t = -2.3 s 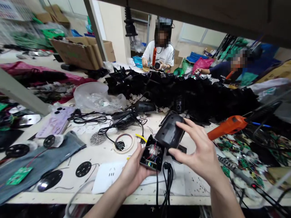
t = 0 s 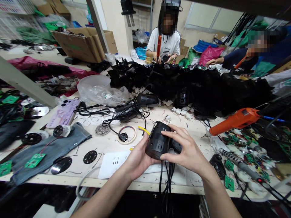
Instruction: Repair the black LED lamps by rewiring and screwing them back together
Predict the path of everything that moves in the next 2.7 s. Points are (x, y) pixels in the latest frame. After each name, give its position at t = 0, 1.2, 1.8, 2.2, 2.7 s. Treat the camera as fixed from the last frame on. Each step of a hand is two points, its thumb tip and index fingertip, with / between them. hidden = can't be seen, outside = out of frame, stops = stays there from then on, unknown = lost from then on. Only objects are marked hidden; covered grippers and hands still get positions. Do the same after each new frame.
black lamp body with power cord: (156, 145) (162, 152) (160, 151) stops
black vented lamp cover: (159, 139) (163, 148) (161, 146) stops
left hand: (149, 132)/(162, 135) (166, 159)/(159, 137) (162, 152)/(159, 136) (160, 154)/(158, 136) (163, 159)/(157, 137)
right hand: (163, 154)/(162, 133) (172, 136)/(169, 126) (157, 173)/(164, 134) (160, 165)/(161, 137) (162, 165)/(161, 138)

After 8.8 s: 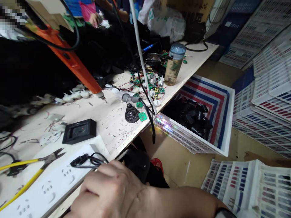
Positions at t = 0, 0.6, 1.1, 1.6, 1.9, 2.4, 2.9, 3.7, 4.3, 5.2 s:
black lamp body with power cord: hidden outside outside outside outside outside (22, 168) outside outside (10, 176)
black vented lamp cover: hidden outside outside outside outside outside (11, 161) outside outside outside
yellow-handled cutting pliers: (40, 165) (40, 165) (40, 165) (40, 165) (21, 163) (20, 143) stops

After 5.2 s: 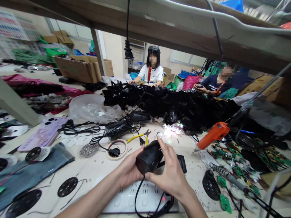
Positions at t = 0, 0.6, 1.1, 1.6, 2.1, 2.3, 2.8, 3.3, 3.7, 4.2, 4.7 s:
black vented lamp cover: (151, 156) (173, 140) (177, 139) (184, 140) stops
small motor with white mounting plate: hidden (153, 151) (156, 155) (154, 155) (154, 155) (153, 154) (153, 155) (154, 156) (151, 158) (152, 157) (168, 152)
left hand: (146, 147)/(153, 151) (144, 149)/(153, 158) (148, 151)/(151, 156) (147, 152)/(148, 153) (147, 149)/(146, 149) (145, 160)/(141, 149) (151, 171)/(144, 149) (149, 170)/(146, 149) (147, 171)/(144, 149) (145, 169)/(144, 150) (147, 166)/(143, 149)
right hand: (151, 173)/(159, 137) (167, 149)/(180, 127) (173, 146)/(179, 132) (173, 148)/(171, 146) (167, 159)/(164, 162) (170, 162)/(166, 165) (180, 204)/(173, 185) (180, 199)/(172, 183) (156, 164)/(155, 167) (157, 161)/(155, 166) (172, 161)/(172, 171)

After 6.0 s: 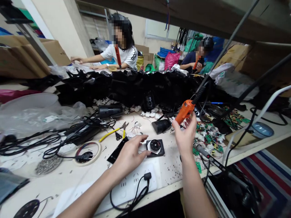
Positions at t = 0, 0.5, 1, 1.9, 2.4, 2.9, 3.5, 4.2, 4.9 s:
orange electric screwdriver: (184, 113) (180, 128) (192, 130) (167, 126) (176, 128) (196, 147) (194, 147) (222, 161) (200, 146)
black perforated pattern disc: (155, 145) (154, 147) (155, 148) (154, 148) (155, 147) (90, 186) hidden hidden hidden
left hand: (148, 150)/(149, 139) (154, 155)/(157, 142) (155, 154)/(157, 146) (158, 154)/(158, 144) (160, 155)/(159, 145) (96, 193)/(99, 172) (128, 168)/(131, 157) (173, 165)/(169, 168) (153, 151)/(156, 146)
right hand: (174, 121)/(185, 114) (189, 128)/(170, 128) (207, 129)/(174, 118) (183, 127)/(161, 122) (197, 131)/(173, 119) (212, 146)/(191, 134) (212, 150)/(182, 137) (242, 171)/(204, 148) (212, 153)/(186, 140)

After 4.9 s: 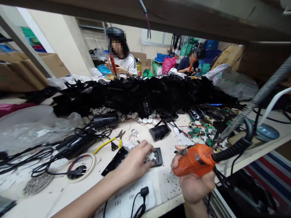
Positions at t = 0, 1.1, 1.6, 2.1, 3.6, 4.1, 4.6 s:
orange electric screwdriver: (194, 161) (171, 153) (171, 156) (169, 119) stops
small motor with white mounting plate: (151, 157) (138, 161) (133, 166) (117, 165) (107, 159) (117, 154) (138, 156)
black rectangular holder block: (156, 157) (156, 157) (156, 157) (156, 157) (138, 163) (137, 162) (138, 160)
left hand: (151, 161)/(153, 155) (139, 162)/(141, 158) (135, 166)/(136, 164) (121, 165)/(123, 158) (110, 161)/(112, 150) (120, 155)/(125, 146) (140, 158)/(143, 151)
right hand: (211, 166)/(183, 150) (186, 156)/(163, 144) (185, 159)/(162, 147) (160, 177)/(148, 156) (146, 168)/(145, 154) (152, 172)/(148, 176) (150, 162)/(145, 152)

